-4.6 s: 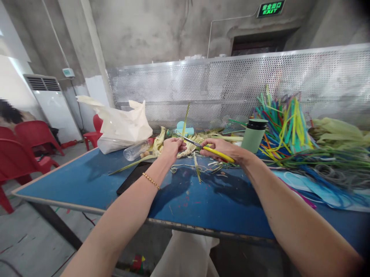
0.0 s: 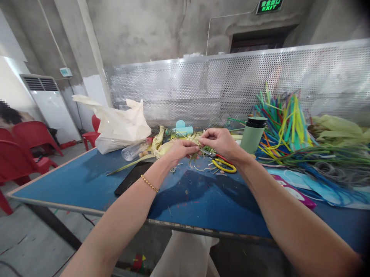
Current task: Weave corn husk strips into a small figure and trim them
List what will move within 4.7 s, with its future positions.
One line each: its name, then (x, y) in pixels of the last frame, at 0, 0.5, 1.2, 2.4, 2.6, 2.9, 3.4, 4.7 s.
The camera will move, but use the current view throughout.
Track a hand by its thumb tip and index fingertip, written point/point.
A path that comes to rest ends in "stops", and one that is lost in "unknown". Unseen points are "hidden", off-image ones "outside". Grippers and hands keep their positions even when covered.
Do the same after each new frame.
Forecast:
left hand: (201, 149)/(200, 151) (202, 147)/(200, 150) (198, 142)/(196, 145) (201, 143)/(197, 146) (201, 143)/(197, 146) (200, 143)/(197, 145) (201, 144)/(198, 146) (200, 144)/(197, 149)

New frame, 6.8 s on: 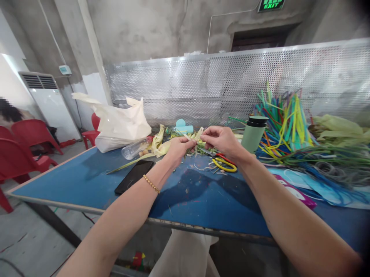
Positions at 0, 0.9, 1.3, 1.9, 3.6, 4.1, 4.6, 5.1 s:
left hand: (200, 141)/(195, 146) (198, 142)/(195, 148) (198, 144)/(194, 151) (201, 145)/(199, 146) (203, 146)/(202, 152) (204, 148)/(204, 150) (203, 143)/(202, 150) (203, 147)/(199, 150)
right hand: (198, 137)/(203, 140) (199, 134)/(202, 138) (198, 143)/(200, 146) (200, 140)/(203, 144) (201, 142)/(208, 145) (200, 141)/(206, 144) (201, 143)/(205, 146) (199, 146)/(206, 150)

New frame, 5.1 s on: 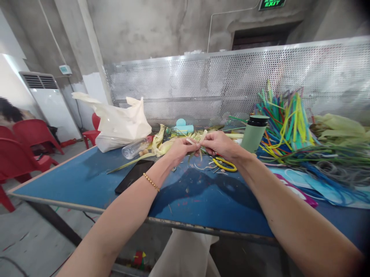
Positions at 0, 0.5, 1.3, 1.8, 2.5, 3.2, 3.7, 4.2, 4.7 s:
woven corn husk figure: (201, 143) (193, 139) (193, 138) (194, 139) (198, 141) stops
left hand: (204, 146)/(199, 149) (197, 139)/(193, 139) (195, 139)/(191, 138) (197, 141)/(193, 141) (203, 143)/(198, 144) stops
right hand: (200, 145)/(206, 149) (195, 139)/(200, 145) (201, 138)/(201, 143) (199, 141)/(199, 145) (198, 139)/(202, 144) (198, 141)/(203, 147) (197, 140)/(202, 145) stops

